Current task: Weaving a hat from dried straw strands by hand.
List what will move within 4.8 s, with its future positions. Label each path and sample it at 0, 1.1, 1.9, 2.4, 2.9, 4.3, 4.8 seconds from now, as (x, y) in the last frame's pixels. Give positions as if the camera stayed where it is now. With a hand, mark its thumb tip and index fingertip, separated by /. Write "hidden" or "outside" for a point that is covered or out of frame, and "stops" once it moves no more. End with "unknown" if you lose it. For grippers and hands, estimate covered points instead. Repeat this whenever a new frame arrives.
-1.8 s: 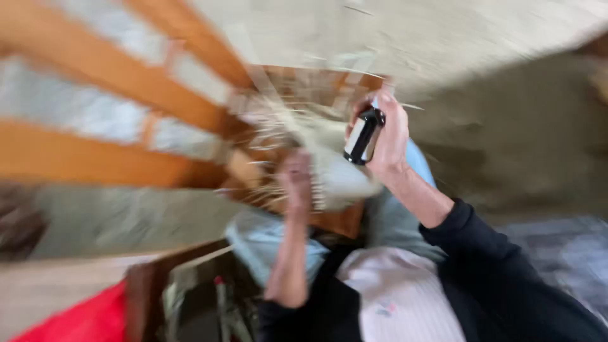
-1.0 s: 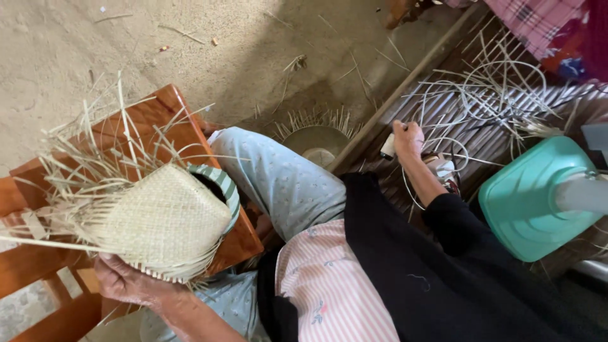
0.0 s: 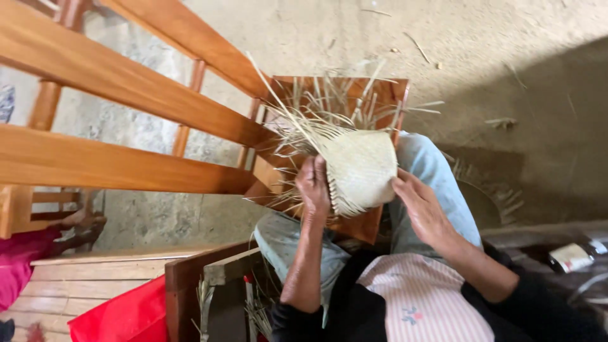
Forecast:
partly woven straw hat: (353, 171) (335, 180) (343, 181) (342, 178) (349, 180) (273, 103) (326, 150)
left hand: (319, 158)/(324, 169) (318, 158)/(306, 165) (325, 143)/(317, 137) (388, 228)/(385, 221) (372, 248)/(378, 245) (239, 118)/(218, 115) (298, 173)/(296, 160)
right hand: (389, 177)/(380, 165) (337, 173)/(329, 167) (336, 153)/(323, 153) (323, 128)/(310, 108) (365, 208)/(339, 236) (326, 100)/(296, 122) (350, 142)/(323, 157)

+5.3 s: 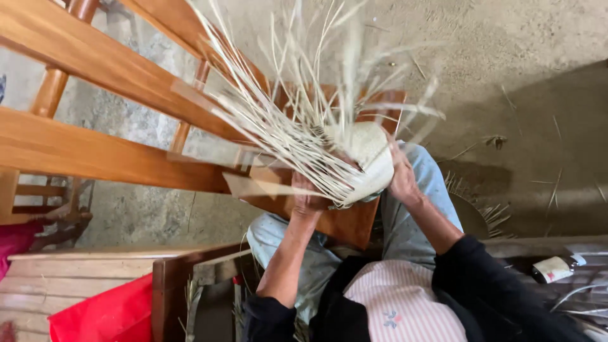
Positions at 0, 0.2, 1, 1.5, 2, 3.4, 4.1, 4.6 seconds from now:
partly woven straw hat: (356, 161) (354, 162) (356, 180) (346, 186) (346, 181) (348, 173) stops
left hand: (320, 162)/(318, 155) (323, 168)/(322, 165) (306, 210)/(309, 188) (338, 205)/(328, 199) (327, 205)/(325, 204) (320, 194)/(323, 185) (327, 212)/(320, 202) (287, 211)/(289, 208)
right hand: (389, 134)/(377, 125) (387, 136)/(377, 125) (395, 172)/(399, 177) (336, 187)/(328, 183) (321, 199)/(314, 185) (320, 198)/(317, 177) stops

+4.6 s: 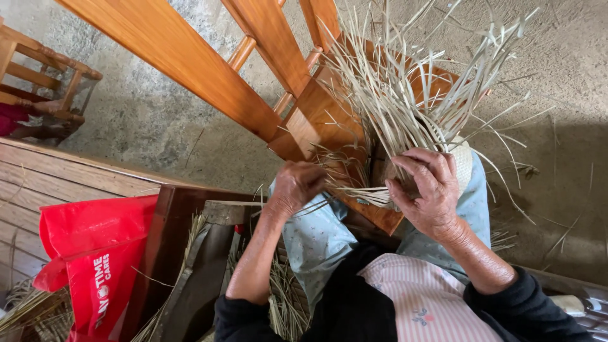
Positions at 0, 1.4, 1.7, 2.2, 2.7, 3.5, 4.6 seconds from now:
partly woven straw hat: (418, 163) (426, 166) (431, 167) (426, 168) (425, 169) (421, 172) (419, 168)
left hand: (328, 182)/(330, 178) (402, 185)/(387, 183) (403, 189)/(385, 186) (392, 189)/(381, 186) (388, 189)/(379, 186) (391, 186)/(386, 180) (365, 169)/(393, 175)
right hand: (387, 178)/(394, 158) (446, 187)/(453, 175) (445, 182)/(453, 164) (441, 164)/(435, 151) (402, 142)/(411, 148) (391, 181)/(385, 151) (399, 187)/(401, 179)

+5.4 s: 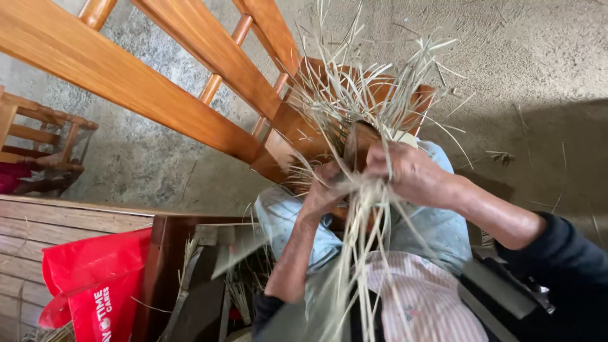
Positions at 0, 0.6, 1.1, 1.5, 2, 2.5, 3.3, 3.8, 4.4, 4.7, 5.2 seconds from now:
left hand: (359, 181)/(350, 177) (365, 175)/(352, 174) (368, 169)/(359, 169) (367, 171)/(356, 167) (374, 163)/(364, 169) (369, 170)/(358, 163) (383, 167)/(353, 126) (385, 166)/(372, 131) (389, 165)/(372, 140) (388, 159)/(370, 141) (387, 144)/(379, 142)
right hand: (371, 181)/(367, 181) (374, 186)/(374, 182) (384, 154)/(380, 150) (380, 175)/(371, 168) (386, 189)/(386, 181) (369, 159)/(368, 154) (383, 156)/(379, 149) (390, 164)/(384, 157) (386, 156)/(385, 153) (400, 177)/(400, 175) (395, 158)/(401, 153)

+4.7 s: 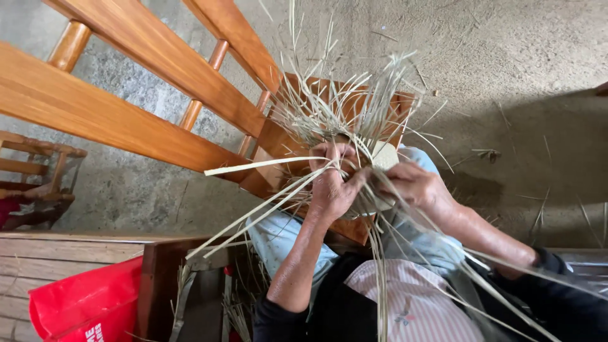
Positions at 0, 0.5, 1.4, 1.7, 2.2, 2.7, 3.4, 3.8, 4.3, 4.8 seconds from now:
left hand: (371, 172)/(351, 156) (368, 159)/(360, 157) (370, 203)/(361, 193) (392, 208)/(372, 177) (387, 207)/(371, 189) (365, 177)/(365, 172) (336, 194)/(328, 201) (331, 198)/(323, 204) (282, 209)/(282, 193) (337, 196)/(330, 197)
right hand: (384, 189)/(384, 188) (377, 172)/(382, 166) (378, 156)/(382, 159) (361, 151)/(354, 145) (363, 185)/(360, 178) (379, 187)/(382, 164) (374, 190)/(369, 173) (358, 182)/(363, 171) (358, 183)/(367, 169) (357, 183)/(368, 170)

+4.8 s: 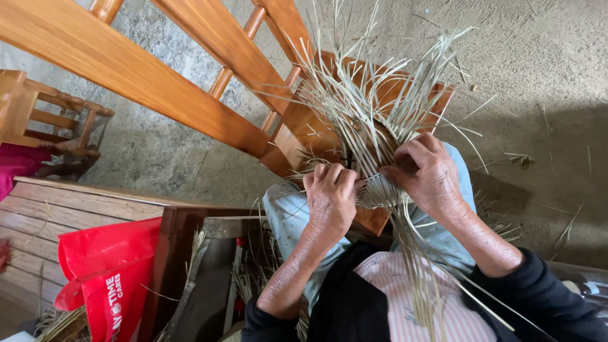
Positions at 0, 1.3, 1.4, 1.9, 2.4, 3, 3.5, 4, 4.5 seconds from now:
left hand: (361, 181)/(354, 181) (363, 179)/(356, 175) (363, 180)/(357, 170) (363, 180)/(356, 150) (367, 179)/(362, 143) (365, 184)/(352, 169) (368, 179)/(357, 166) (371, 174)/(357, 167) (373, 170)/(358, 165)
right hand: (384, 170)/(397, 157) (381, 159)/(378, 149) (386, 172)/(383, 142) (397, 198)/(386, 153) (369, 175)/(375, 140) (363, 181)/(361, 159) (372, 195)/(365, 184) (380, 194)/(379, 190) (389, 174)/(380, 172)

